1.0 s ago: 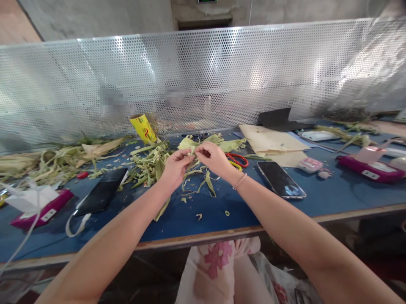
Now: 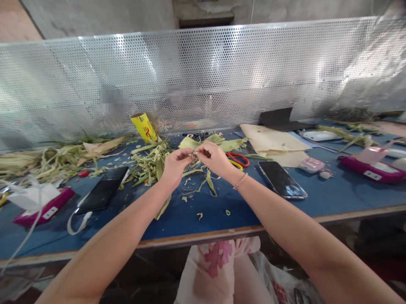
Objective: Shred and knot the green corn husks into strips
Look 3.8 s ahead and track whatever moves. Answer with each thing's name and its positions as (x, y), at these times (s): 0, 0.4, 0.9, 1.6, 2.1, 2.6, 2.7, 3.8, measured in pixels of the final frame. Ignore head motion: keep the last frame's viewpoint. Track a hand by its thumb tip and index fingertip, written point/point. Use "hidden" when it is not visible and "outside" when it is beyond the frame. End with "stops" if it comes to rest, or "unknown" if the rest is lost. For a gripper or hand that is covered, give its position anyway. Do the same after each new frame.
right hand: (198, 154)/(196, 156) (195, 155)/(195, 156) (197, 152)/(198, 153) (196, 154)/(199, 152) (197, 157)/(201, 155) (199, 154)/(200, 150) (199, 154)/(197, 146) (200, 155)/(197, 155)

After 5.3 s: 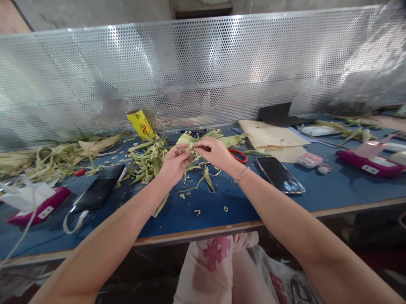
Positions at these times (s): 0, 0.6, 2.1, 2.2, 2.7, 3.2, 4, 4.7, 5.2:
right hand: (196, 149)/(192, 150) (198, 148)/(194, 147) (196, 150)/(195, 152) (195, 150)/(194, 152) (194, 152)/(197, 155) (189, 155)/(198, 153) (194, 151)/(194, 153) (193, 147)/(194, 149) (191, 154)/(197, 153)

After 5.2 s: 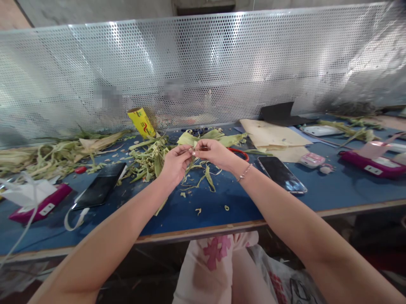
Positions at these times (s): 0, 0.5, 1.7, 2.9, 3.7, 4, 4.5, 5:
right hand: (192, 153)/(198, 152) (193, 149)/(195, 149) (197, 144)/(197, 148) (197, 142)/(198, 148) (192, 139)/(197, 147) (194, 141)/(198, 148) (195, 142)/(197, 149) (198, 140)/(202, 140)

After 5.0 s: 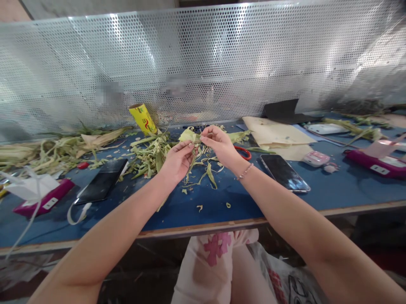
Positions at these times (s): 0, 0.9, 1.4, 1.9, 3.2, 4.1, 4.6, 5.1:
right hand: (200, 137)/(204, 137) (198, 140)/(198, 143) (197, 142)/(197, 144) (197, 144)/(198, 144) (196, 146)/(194, 142) (197, 145)/(199, 139) (197, 146)/(201, 138) (196, 145)/(202, 139)

